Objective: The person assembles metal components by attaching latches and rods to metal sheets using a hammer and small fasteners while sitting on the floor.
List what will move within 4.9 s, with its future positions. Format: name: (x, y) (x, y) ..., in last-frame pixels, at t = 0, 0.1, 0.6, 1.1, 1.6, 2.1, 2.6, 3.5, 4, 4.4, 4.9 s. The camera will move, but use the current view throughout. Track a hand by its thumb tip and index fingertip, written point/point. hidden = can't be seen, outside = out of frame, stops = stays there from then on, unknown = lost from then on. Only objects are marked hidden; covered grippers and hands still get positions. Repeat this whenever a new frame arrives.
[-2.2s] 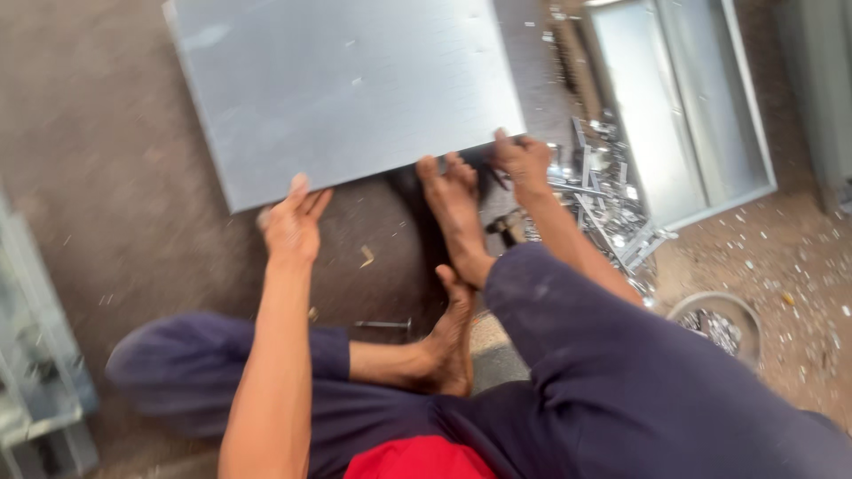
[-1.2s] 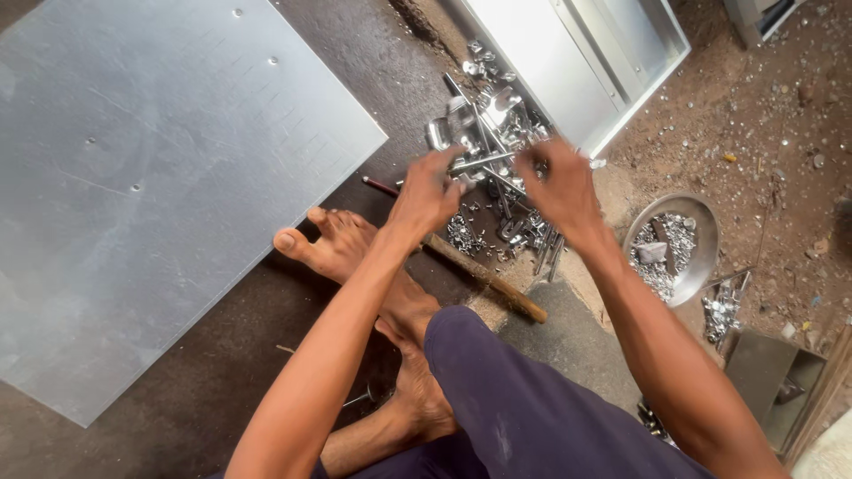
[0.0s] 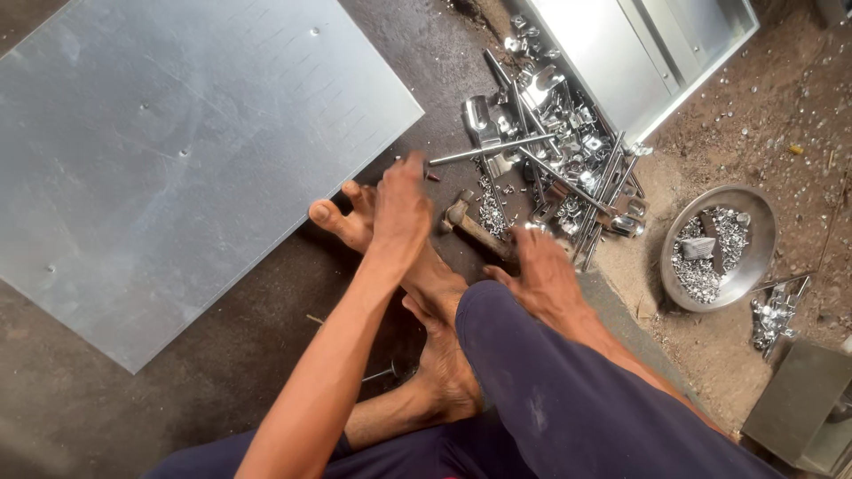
wooden-handled ball-peen hammer: (490, 241) (495, 248) (516, 235) (503, 238) (544, 288) (528, 281) stops
short red pencil: (427, 174) (420, 149) (448, 160) stops
steel latch rod with hasp: (566, 184) (566, 184) (566, 184) (566, 184) (566, 184) (566, 184) (564, 179) (451, 156) (303, 165) (319, 266) (304, 306)
small steel rod bracket: hidden hidden hidden hidden hidden hidden hidden (213, 218) (238, 221) (343, 275) (336, 312)
small steel rod bracket: hidden hidden hidden hidden hidden hidden hidden (164, 194) (164, 194) (188, 181) (250, 240)
left hand: (414, 192)/(435, 173) (420, 188)/(440, 169) (455, 193)/(466, 180) (442, 198)/(442, 161) (546, 247)/(557, 231) (544, 231)/(540, 218) (384, 197)/(372, 168) (165, 234)/(144, 218) (229, 221)/(248, 221) (200, 181)/(206, 163) (256, 242)/(270, 233)
right hand: (500, 259)/(514, 228) (508, 270)/(520, 247) (522, 272)/(520, 248) (504, 270)/(501, 249) (567, 315)/(574, 296) (586, 250)/(601, 239) (554, 196)/(570, 228) (460, 196)/(449, 182) (346, 207)/(356, 218) (354, 228)/(372, 250) (341, 263)/(361, 276)

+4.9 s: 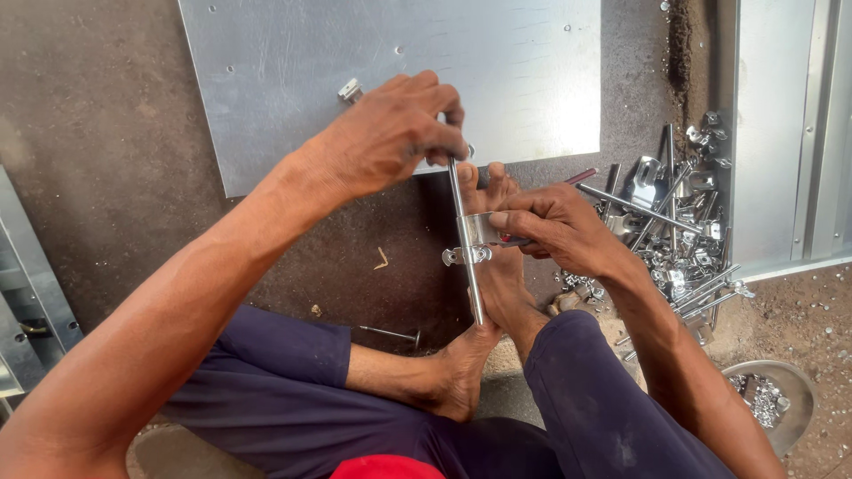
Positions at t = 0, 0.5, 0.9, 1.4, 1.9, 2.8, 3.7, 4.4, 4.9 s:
short red pencil: (579, 177) hidden hidden hidden hidden (570, 190) (466, 154) (446, 149) (426, 156)
steel latch rod with hasp: (467, 233) (487, 93) (433, 127) (402, 132) (406, 135) (401, 136) (403, 131) (403, 128) (401, 123)
small steel rod bracket: (467, 254) (503, 60) (440, 108) (397, 110) (406, 108) (389, 70) stops
small steel rod bracket: (459, 152) (447, 101) (407, 149) (406, 156) (410, 159) (401, 158) stops
small steel latch staple: (350, 90) (408, 146) hidden hidden hidden (444, 137) stops
left hand: (449, 157)/(467, 156) (399, 142)/(399, 130) (390, 207)/(384, 187) (397, 169)/(392, 154) (401, 101)/(382, 84) (412, 153)/(384, 50) (416, 147)/(380, 69) stops
right hand: (501, 216)/(502, 238) (511, 144)/(485, 137) (458, 155)/(443, 148) (446, 153)/(429, 129) (443, 151)/(427, 126) (581, 194)/(582, 188) (437, 162)/(439, 154) (412, 161)/(412, 150) (387, 172)/(387, 157)

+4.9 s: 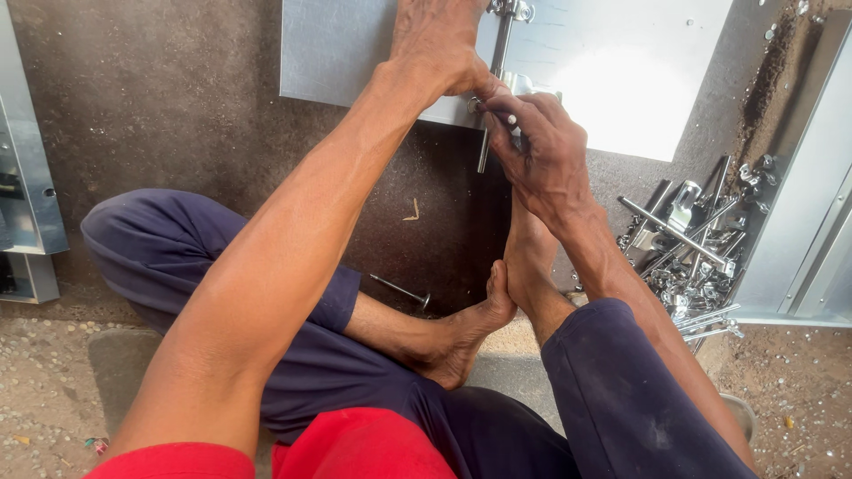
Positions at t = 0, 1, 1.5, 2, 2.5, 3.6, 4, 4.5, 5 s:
short red pencil: (506, 117) (556, 0) outside (526, 5) (581, 130) (580, 121) (570, 118) (582, 96) (616, 197)
steel latch rod with hasp: (497, 73) (499, 75) (500, 72) (501, 76) (508, 83) (498, 67) (497, 68) (498, 68) (491, 56)
left hand: (503, 100)/(488, 13) (504, 98)/outside (501, 99)/outside (501, 99)/outside (504, 106)/outside (538, 122)/(540, 92) (536, 119)/(536, 95) (531, 114)/(534, 93) (518, 84)/outside
right hand: (488, 121)/(492, 105) outside/(549, 2) outside (527, 7)/outside (588, 119)/(571, 119) (561, 128)/(568, 113) (552, 130)/(557, 112) (560, 103)/(566, 91) (601, 204)/(623, 174)

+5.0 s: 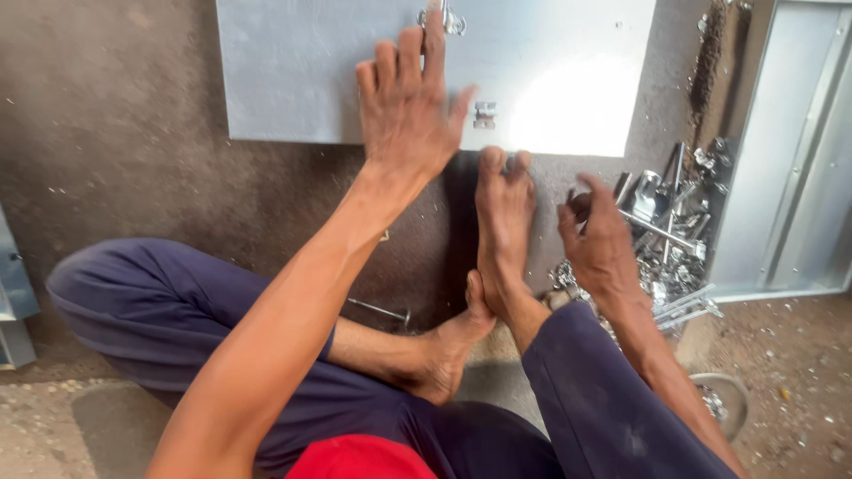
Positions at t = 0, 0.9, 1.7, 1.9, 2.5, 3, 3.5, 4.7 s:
flat galvanized metal sheet: (433, 43) (431, 48) (459, 71) (463, 68) (487, 68) stops
wooden-handled ball-peen hammer: hidden (555, 314) (555, 314) (555, 314) (587, 333) (616, 298) (610, 294) (659, 284)
short red pencil: (572, 201) (550, 205) stops
steel latch rod with hasp: (431, 80) (373, 229) stops
small steel rod bracket: (443, 21) (422, 198) stops
steel punch with round flat head: (379, 310) (379, 310) (379, 310) (379, 310) (398, 305) (414, 315) (408, 166) (461, 130)
left hand: (466, 101)/(436, 24) (308, 127)/(335, 137) (341, 158)/(349, 145) (339, 160)/(347, 154) (382, 311)/(381, 298) (405, 324)/(403, 305) (427, 194)/(429, 172) (461, 132)/(465, 119)
right hand: (563, 207)/(581, 175) (621, 155)/(605, 174) (619, 160)/(608, 177) (622, 158)/(613, 174) (558, 305)/(574, 295) (451, 177)/(465, 162) (480, 185)/(485, 171) (623, 299)/(620, 270)

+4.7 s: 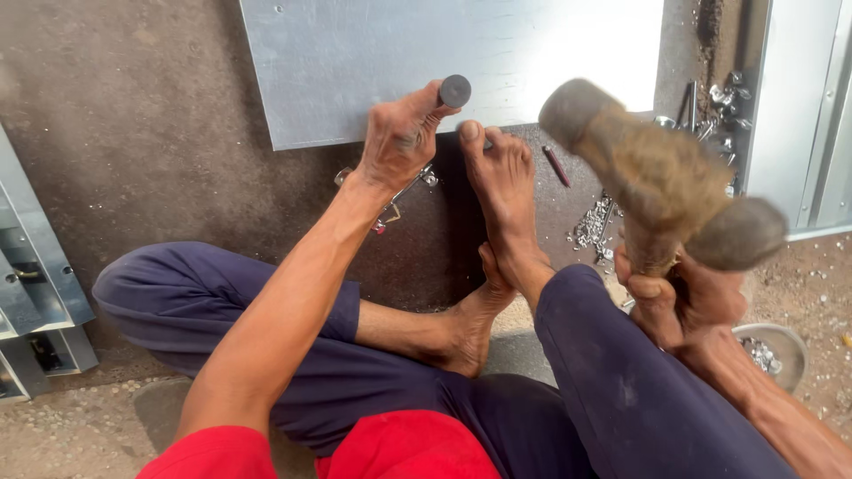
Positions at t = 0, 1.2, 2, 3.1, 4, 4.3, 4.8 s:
flat galvanized metal sheet: (455, 37) (455, 37) (455, 37) (455, 37) (453, 15) (436, 34) (444, 33)
wooden-handled ball-peen hammer: (655, 220) (582, 166) (646, 115) (662, 142) (719, 39) (694, 31) (495, 105)
steel punch with round flat head: (449, 98) (478, 90) (527, 44) (526, 63) (194, 30) (225, 79) outside
left hand: (452, 103)/(454, 89) (482, 100)/(484, 84) (519, 67)/(523, 44) (520, 86)/(522, 65) (219, 44)/(218, 34) (237, 81)/(238, 72) (423, 15)/outside
right hand: (627, 243)/(622, 216) (617, 241)/(606, 214) (652, 214)/(639, 198) (675, 241)/(656, 219) (641, 81)/(682, 77) (635, 105)/(661, 112) (526, 175)/(526, 156)

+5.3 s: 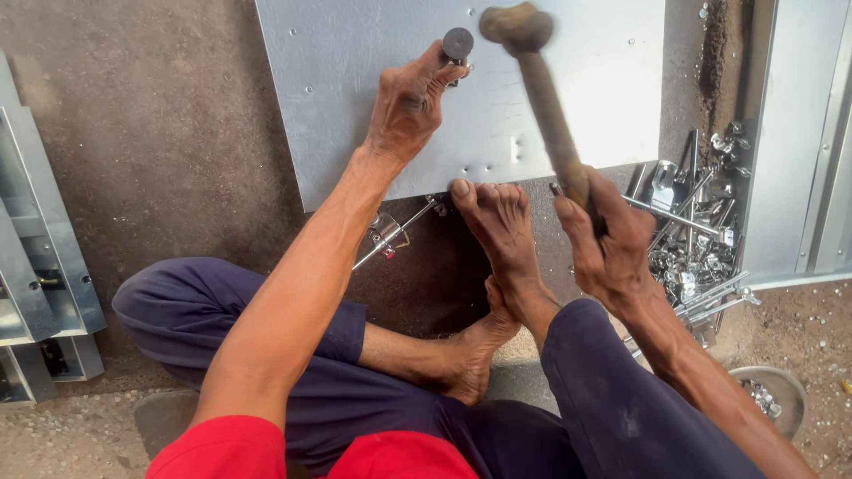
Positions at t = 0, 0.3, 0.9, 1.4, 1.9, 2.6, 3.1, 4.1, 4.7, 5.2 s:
wooden-handled ball-peen hammer: (551, 120) (613, 117) (597, 110) (602, 109) (641, 105) (591, 263) stops
steel latch rod with hasp: (389, 237) (389, 237) (389, 237) (389, 237) (389, 237) (389, 237) (401, 228) stops
small steel rod bracket: (383, 246) (383, 246) (383, 246) (383, 246) (383, 246) (386, 246) (388, 246) (314, 270) (502, 217) (525, 198)
steel punch with round flat head: (455, 52) (456, 54) (452, 39) (482, 36) (492, 33) (446, 295) (446, 295) (446, 295) hidden hidden
left hand: (459, 68)/(457, 50) (460, 70)/(461, 53) (459, 62)/(459, 53) (483, 60)/(486, 42) (493, 61)/(489, 56) (353, 179)/(390, 201) (408, 240)/(376, 196) (340, 264)/(336, 238) (509, 229)/(510, 214) (525, 213)/(522, 200)
right hand: (563, 195)/(568, 173) (596, 206)/(594, 192) (584, 205)/(588, 179) (608, 214)/(608, 195) (609, 207)/(613, 182) (599, 239)/(609, 219) (638, 238)/(634, 228) (613, 258)/(616, 251) (608, 218)/(613, 210) (594, 179)/(596, 174)

